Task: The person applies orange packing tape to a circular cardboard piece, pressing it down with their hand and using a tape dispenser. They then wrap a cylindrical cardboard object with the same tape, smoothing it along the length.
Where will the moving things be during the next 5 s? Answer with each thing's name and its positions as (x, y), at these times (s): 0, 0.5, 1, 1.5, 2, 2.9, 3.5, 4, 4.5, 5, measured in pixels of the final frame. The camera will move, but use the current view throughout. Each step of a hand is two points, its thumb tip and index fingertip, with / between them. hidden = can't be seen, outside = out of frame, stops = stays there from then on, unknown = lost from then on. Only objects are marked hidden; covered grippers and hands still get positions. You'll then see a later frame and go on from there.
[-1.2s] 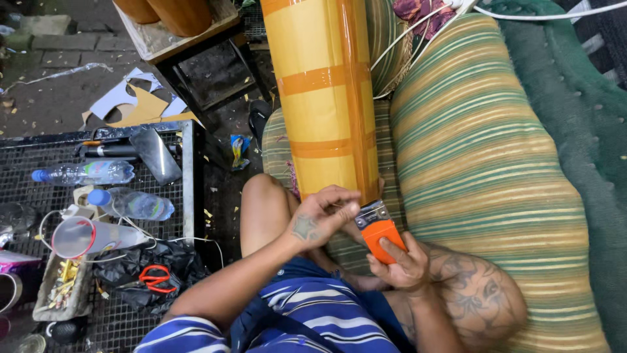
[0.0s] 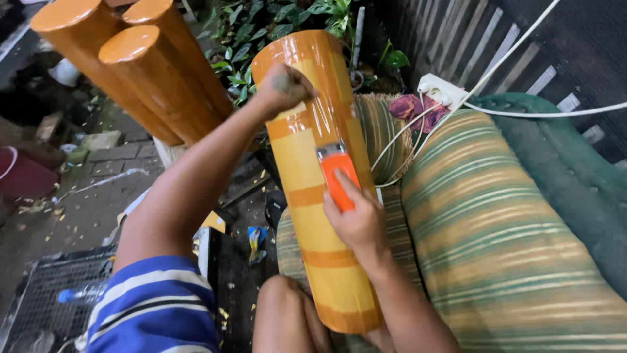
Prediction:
orange tape dispenser: (338, 176) (320, 82) (319, 79) (321, 80) (321, 77) (326, 100) (325, 109) (345, 189) (346, 197) (348, 199)
left hand: (316, 93)/(312, 94) (306, 24)/(298, 25) (305, 26)/(298, 26) (297, 28)/(292, 26) (334, 2)/(306, 18) (325, 11)/(313, 18) (311, 81)/(328, 69) (314, 83)/(331, 70) (310, 202)/(341, 147) (315, 214)/(345, 167)
right hand: (327, 195)/(340, 170) (308, 94)/(320, 75) (307, 91)/(319, 72) (311, 91)/(321, 73) (310, 92)/(320, 72) (317, 105)/(322, 94) (317, 115)/(325, 103) (337, 196)/(346, 182) (339, 208)/(347, 193) (341, 212)/(349, 197)

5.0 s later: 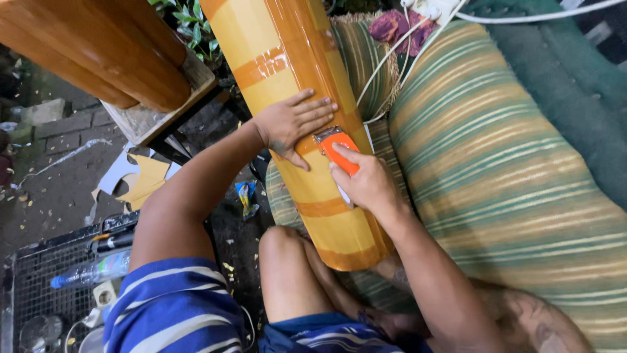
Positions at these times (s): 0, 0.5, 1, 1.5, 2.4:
orange tape dispenser: (339, 152) (366, 235) (367, 235) (370, 237) (386, 271)
left hand: (306, 172)/(330, 115) (305, 169)/(328, 111) (326, 233)/(358, 176) (331, 247)/(363, 199) (341, 270)/(375, 233)
right hand: (333, 168)/(339, 148) (359, 249)/(363, 229) (362, 251)/(366, 231) (363, 253)/(367, 233) (379, 289)/(382, 268)

